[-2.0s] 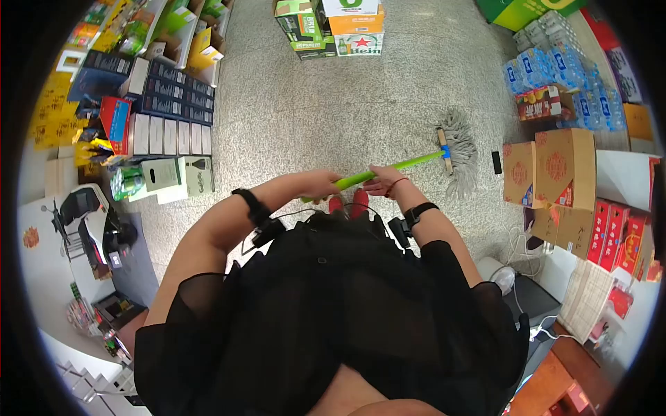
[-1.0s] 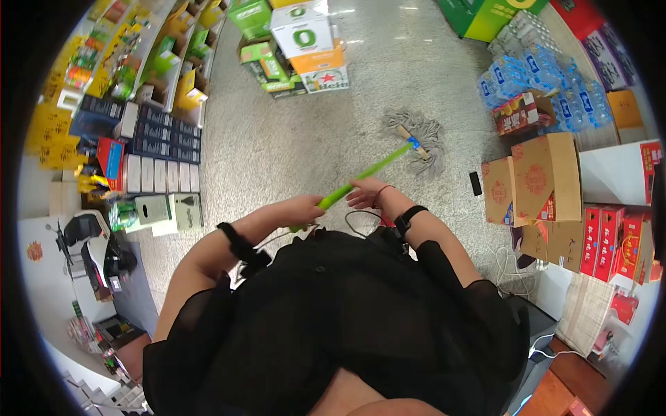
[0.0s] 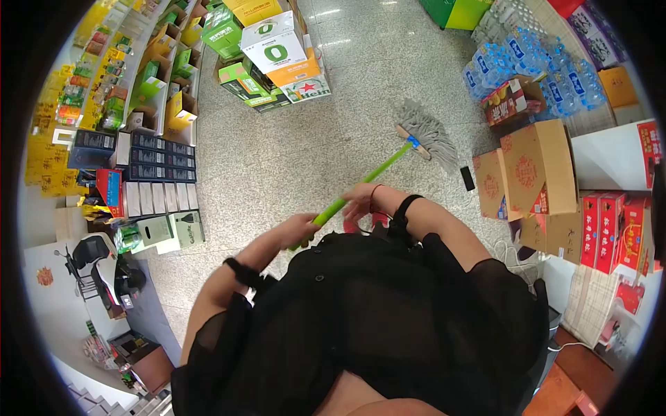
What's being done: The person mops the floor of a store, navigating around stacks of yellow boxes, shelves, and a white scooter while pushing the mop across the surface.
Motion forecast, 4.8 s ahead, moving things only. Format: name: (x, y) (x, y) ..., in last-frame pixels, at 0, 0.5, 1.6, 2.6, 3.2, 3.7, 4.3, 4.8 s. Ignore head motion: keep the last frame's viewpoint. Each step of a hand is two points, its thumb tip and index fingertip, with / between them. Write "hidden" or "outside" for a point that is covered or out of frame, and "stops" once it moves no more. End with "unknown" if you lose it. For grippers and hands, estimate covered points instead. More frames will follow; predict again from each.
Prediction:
string mop with green handle: (385, 165) (370, 159) (422, 91) (443, 30) (427, 22) (397, 32) (450, 3) (457, 2)
left hand: (319, 229)/(323, 228) (306, 225)/(310, 225) (371, 130)/(373, 134) (422, 43)/(421, 49) (392, 36)/(392, 43) (348, 52)/(349, 57) (429, 8)/(426, 13) (440, 7)/(438, 12)
right hand: (342, 197)/(343, 208) (327, 196)/(328, 206) (383, 121)/(380, 130) (420, 45)/(418, 51) (393, 41)/(391, 50) (354, 56)/(355, 70) (430, 12)/(426, 19) (439, 10)/(436, 16)

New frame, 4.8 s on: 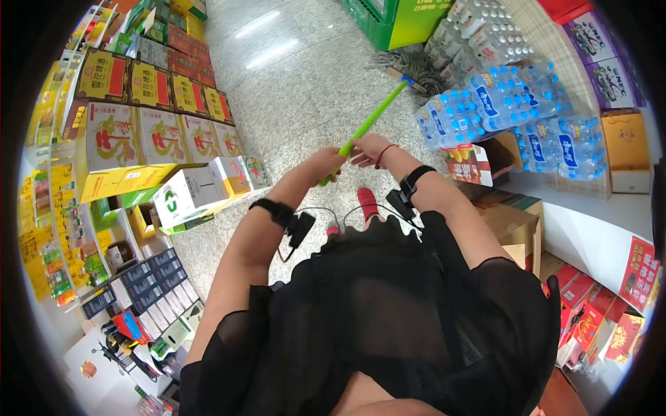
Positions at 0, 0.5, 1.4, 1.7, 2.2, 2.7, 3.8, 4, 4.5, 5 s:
string mop with green handle: (382, 107) (304, 195) (329, 48) (316, 81) (293, 167) (304, 61) (294, 31) (261, 28) (252, 56) (309, 105)
left hand: (346, 157)/(347, 162) (262, 287)/(267, 276) (316, 89)/(319, 96) (295, 154)/(301, 153) (281, 270)/(285, 260) (301, 114)/(306, 119) (350, 48)/(344, 58) (301, 39)/(296, 42) (301, 62)/(299, 62) (386, 103)/(387, 113)
right hand: (351, 140)/(349, 150) (271, 253)/(282, 264) (315, 82)/(317, 89) (301, 137)/(304, 144) (283, 240)/(291, 246) (302, 106)/(304, 114) (346, 49)/(341, 42) (290, 40)/(291, 35) (304, 63)/(306, 59) (437, 111)/(426, 98)

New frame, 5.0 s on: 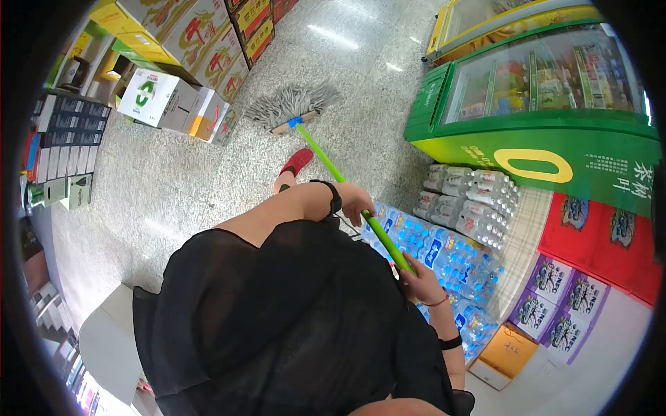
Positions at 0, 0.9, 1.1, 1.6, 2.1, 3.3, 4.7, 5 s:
string mop with green handle: (326, 160) (306, 77) (319, 101) (350, 162) (338, 79) (365, 71) (357, 7) (363, 30)
left hand: (375, 216)/(367, 220) (341, 115)/(341, 123) (353, 144)/(348, 151) (390, 216)/(378, 220) (372, 118)/(367, 124) (400, 127)/(385, 133) (388, 50)/(378, 55) (400, 82)/(386, 90)
right hand: (403, 272)/(405, 253) (375, 150)/(374, 137) (387, 192)/(384, 177) (417, 278)/(418, 259) (396, 155)/(395, 143) (425, 159)/(427, 141) (403, 59)/(405, 52) (423, 97)/(421, 85)

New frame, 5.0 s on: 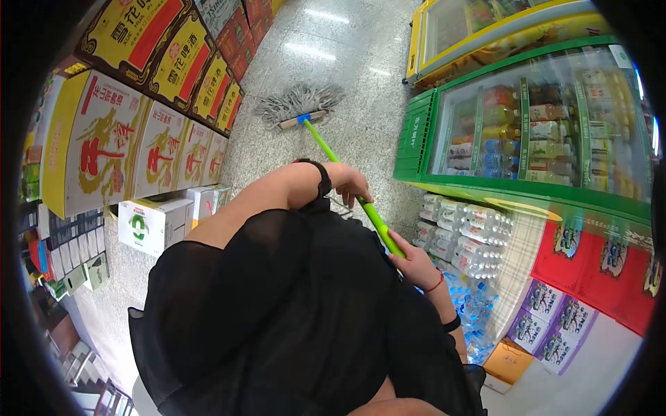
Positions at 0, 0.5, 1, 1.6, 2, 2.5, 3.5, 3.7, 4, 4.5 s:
string mop with green handle: (327, 150) (316, 90) (306, 25) (339, 98) (364, 131) (387, 52) (324, 63) (320, 47) (317, 7) outside
left hand: (374, 201)/(363, 204) (359, 135)/(355, 138) (334, 56)/(327, 58) (368, 155)/(361, 156) (388, 200)/(379, 198) (399, 97)/(395, 96) (362, 121)/(355, 126) (356, 99)/(351, 106) (346, 43)/(344, 49) (334, 7)/(332, 11)
right hand: (392, 258)/(392, 232) (378, 168)/(377, 149) (342, 62)/(344, 53) (385, 196)/(389, 178) (398, 245)/(405, 226) (382, 95)/(395, 89) (364, 150)/(372, 131) (354, 113)/(362, 94) (343, 44)/(350, 35) (333, 2)/outside

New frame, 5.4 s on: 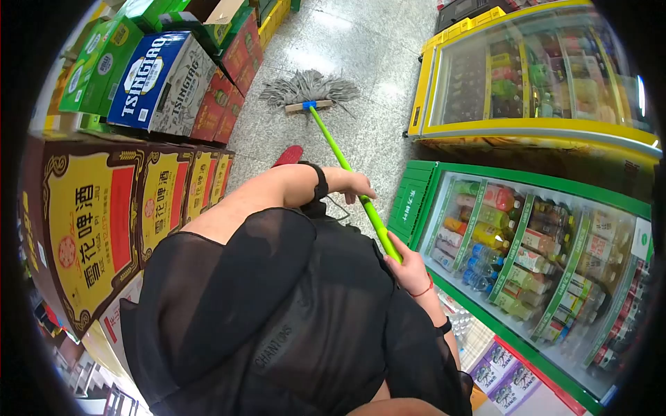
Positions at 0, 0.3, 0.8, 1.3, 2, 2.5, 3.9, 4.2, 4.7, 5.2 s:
string mop with green handle: (332, 142) (327, 73) (330, 22) (363, 87) (414, 92) (428, 45) (367, 3) outside (377, 10) (382, 12)
left hand: (373, 198)/(364, 198) (361, 124)/(353, 126) (353, 61)/(344, 53) (396, 153)/(380, 154) (427, 150)/(418, 148) (432, 85)/(429, 83) (397, 42)/(393, 46) (392, 17)/(387, 18) (418, 55)/(407, 58) (427, 59)/(410, 65)
right hand: (385, 260)/(392, 236) (370, 165)/(376, 144) (358, 72)/(365, 63) (403, 196)/(411, 175) (428, 176)/(433, 167) (425, 87)/(432, 88) (407, 52)/(409, 45) (398, 23)/(400, 20) (437, 70)/(436, 59) (444, 75)/(442, 66)

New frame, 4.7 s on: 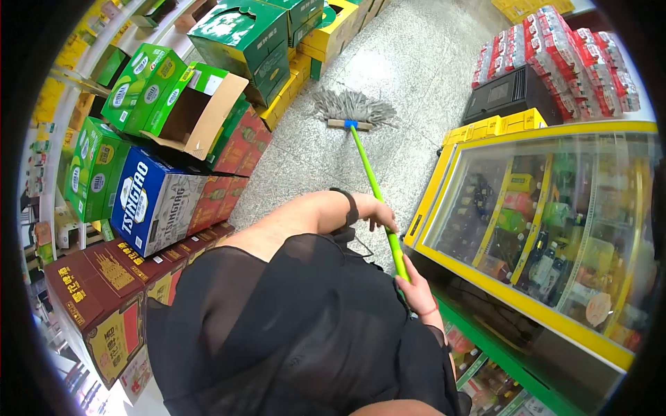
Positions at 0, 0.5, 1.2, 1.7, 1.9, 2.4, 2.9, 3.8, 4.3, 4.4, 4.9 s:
string mop with green handle: (365, 161) (372, 163) (387, 51) (398, 99) (405, 123) (416, 86) (424, 41) (439, 107) (478, 71) (482, 67) (469, 78)
left hand: (396, 234)/(390, 220) (406, 236)/(390, 231) (404, 92)/(392, 87) (426, 163)/(412, 159) (433, 193)/(419, 189) (437, 148)/(425, 151) (435, 77)/(428, 74) (444, 172)/(434, 169) (480, 107)/(475, 104) (485, 100)/(479, 97) (470, 125)/(464, 125)
right hand: (397, 278)/(407, 255) (404, 283)/(412, 262) (399, 99)/(406, 95) (429, 196)/(434, 184) (431, 236)/(440, 217) (443, 170)/(448, 157) (434, 80)/(439, 79) (445, 189)/(451, 182) (481, 93)/(484, 97) (485, 84)/(487, 88) (473, 125)/(478, 124)

